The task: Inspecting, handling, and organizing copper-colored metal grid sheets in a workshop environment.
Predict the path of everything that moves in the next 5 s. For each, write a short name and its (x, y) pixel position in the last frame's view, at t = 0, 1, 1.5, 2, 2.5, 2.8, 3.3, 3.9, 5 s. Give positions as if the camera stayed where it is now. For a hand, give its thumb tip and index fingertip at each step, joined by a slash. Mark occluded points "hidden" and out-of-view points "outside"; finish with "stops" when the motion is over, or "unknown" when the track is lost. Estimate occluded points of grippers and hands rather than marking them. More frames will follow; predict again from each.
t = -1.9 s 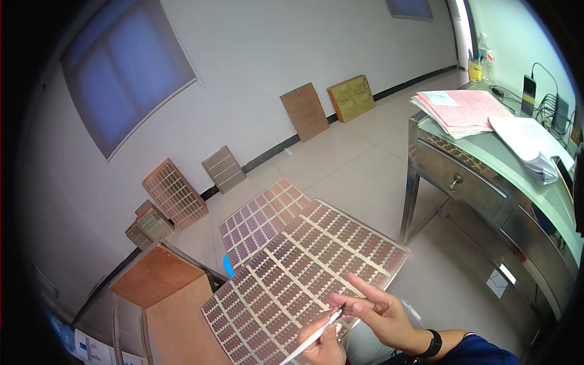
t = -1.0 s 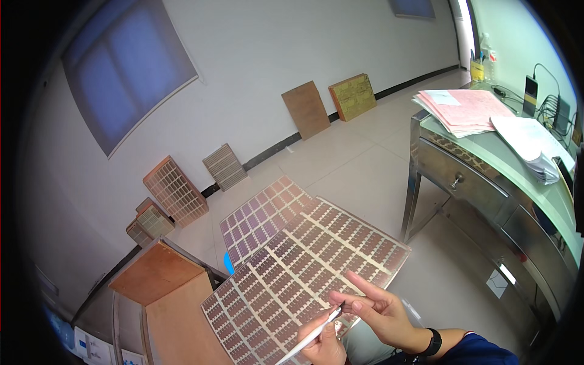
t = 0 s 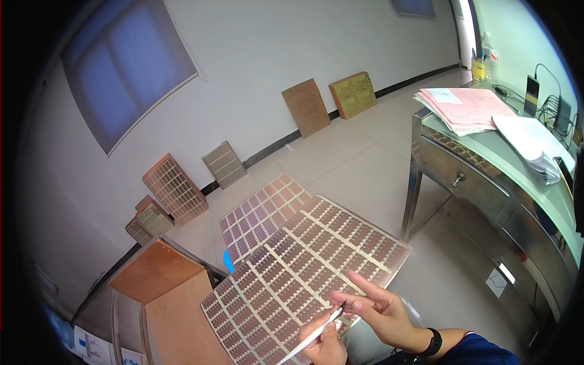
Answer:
white-handled craft knife: (312, 336) (311, 336) (310, 335) (316, 339) (329, 344) (338, 345) (345, 346) (321, 343) (325, 345)
left hand: (328, 322)/(325, 316) (327, 322)/(324, 315) (327, 321)/(325, 314) (329, 323)/(324, 316) (340, 324)/(336, 316) (346, 323)/(341, 319) (351, 324)/(347, 319) (334, 327)/(329, 318) (335, 326)/(334, 317)

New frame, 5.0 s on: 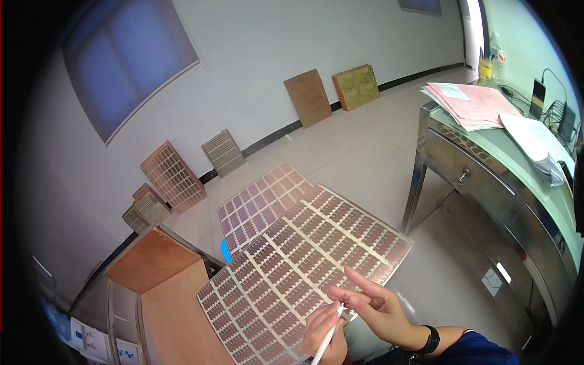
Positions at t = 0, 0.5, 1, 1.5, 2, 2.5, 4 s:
white-handled craft knife: (327, 340) (313, 343) (331, 339) (346, 335) (331, 331) (384, 318) (415, 225)
copper grid sheet: (298, 266) (298, 266) (298, 266) (298, 266) (298, 266) (298, 266) (285, 292)
left hand: (337, 320)/(336, 311) (326, 319)/(328, 313) (327, 315)/(329, 308) (339, 317)/(340, 305) (334, 315)/(335, 307) (371, 331)/(370, 322) outside
right hand: (353, 300)/(348, 268) (351, 307)/(348, 271) (347, 311)/(345, 274) (349, 309)/(347, 273) (349, 309)/(347, 273) (355, 322)/(341, 319) (401, 225)/(399, 228)

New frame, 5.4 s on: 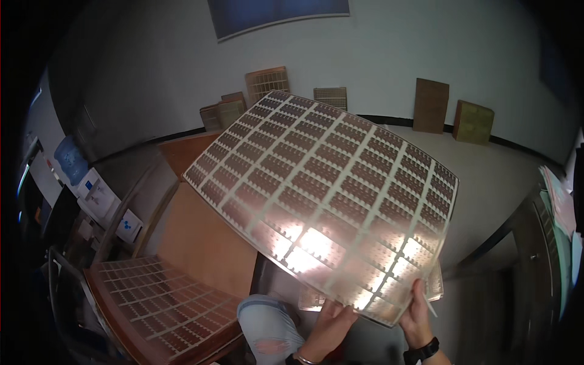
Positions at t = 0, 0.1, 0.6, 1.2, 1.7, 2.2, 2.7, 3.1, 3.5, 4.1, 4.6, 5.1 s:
white-handled craft knife: (427, 302) (403, 301) (408, 309) (406, 314) (411, 314) (411, 309) (443, 233) (436, 214) (441, 214) (442, 231) (438, 241) (437, 240)
copper grid sheet: (328, 193) (325, 198) (306, 206) (303, 206) (301, 208) (298, 207) (281, 199) (281, 202) (284, 198) (302, 190) (310, 187) (311, 188)
left hand: (337, 299)/(332, 278) (332, 292)/(326, 276) (271, 281)/(273, 268) (269, 283)/(269, 271) (267, 285)/(267, 272) (262, 285)/(264, 274) (255, 281)/(264, 273) (255, 280)/(264, 272) (240, 281)/(253, 281) (233, 284)/(245, 297) (232, 290)/(244, 292) (231, 290)/(242, 291)
right hand: (422, 279)/(411, 268) (394, 283)/(388, 267) (391, 304)/(384, 287) (386, 308)/(383, 292) (391, 304)/(386, 291) (394, 301)/(389, 292) (432, 227)/(435, 213) (423, 211)/(425, 198) (425, 208)/(422, 201) (429, 219)/(430, 206) (425, 226)/(427, 215) (421, 228)/(423, 215)

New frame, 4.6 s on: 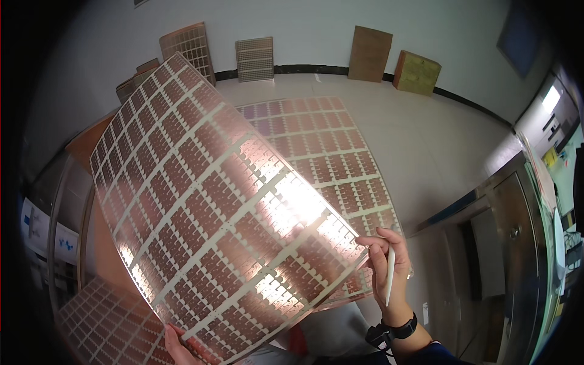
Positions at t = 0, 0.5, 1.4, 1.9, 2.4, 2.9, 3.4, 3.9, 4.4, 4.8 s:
white-handled craft knife: (391, 268) (389, 270) (368, 247) (409, 243) (424, 259) (425, 274) (534, 246) (531, 249) stops
copper grid sheet: (212, 210) (212, 212) (201, 212) (225, 201) (306, 188) (294, 189) (286, 192) (293, 210) stops
left hand: (169, 327)/(180, 322) (167, 328)/(178, 322) (162, 321)/(171, 328) (152, 341)/(168, 344) (147, 347)/(137, 334) (187, 337)/(193, 330) outside/(168, 351) outside/(181, 353) outside/(188, 353) outside/(189, 350)
right hand: (374, 246)/(377, 230) (370, 252)/(373, 234) (345, 243)/(343, 220) (382, 231)/(371, 234) (421, 232)/(408, 226) (413, 262)/(398, 255) (521, 238)/(504, 217) (511, 245)/(500, 211) (507, 245)/(499, 218) (511, 235)/(500, 213)

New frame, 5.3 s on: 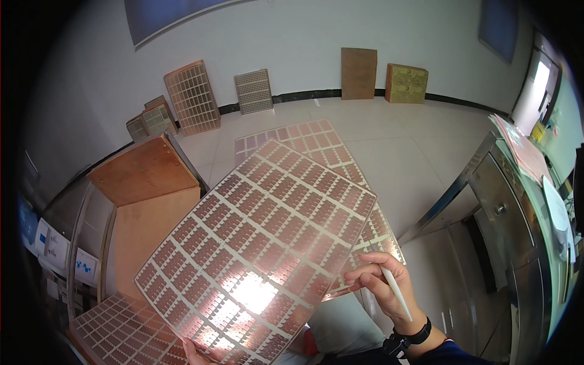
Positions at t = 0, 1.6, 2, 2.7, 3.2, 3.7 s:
white-handled craft knife: (392, 283) (389, 280) (392, 282) (392, 234) (417, 201) (408, 187)
copper grid sheet: (259, 249) (261, 251) (262, 251) (240, 255) (253, 247) (260, 240)
left hand: (186, 339)/(192, 335) (188, 338)/(195, 337) (188, 338)/(195, 338) (182, 342)/(185, 335) (169, 338)/(178, 332) (164, 331)/(169, 322)
right hand: (364, 276)/(359, 256) (362, 274)/(359, 254) (367, 270)/(360, 256) (375, 222)/(374, 211) (406, 188)/(403, 179) (398, 181)/(392, 179)

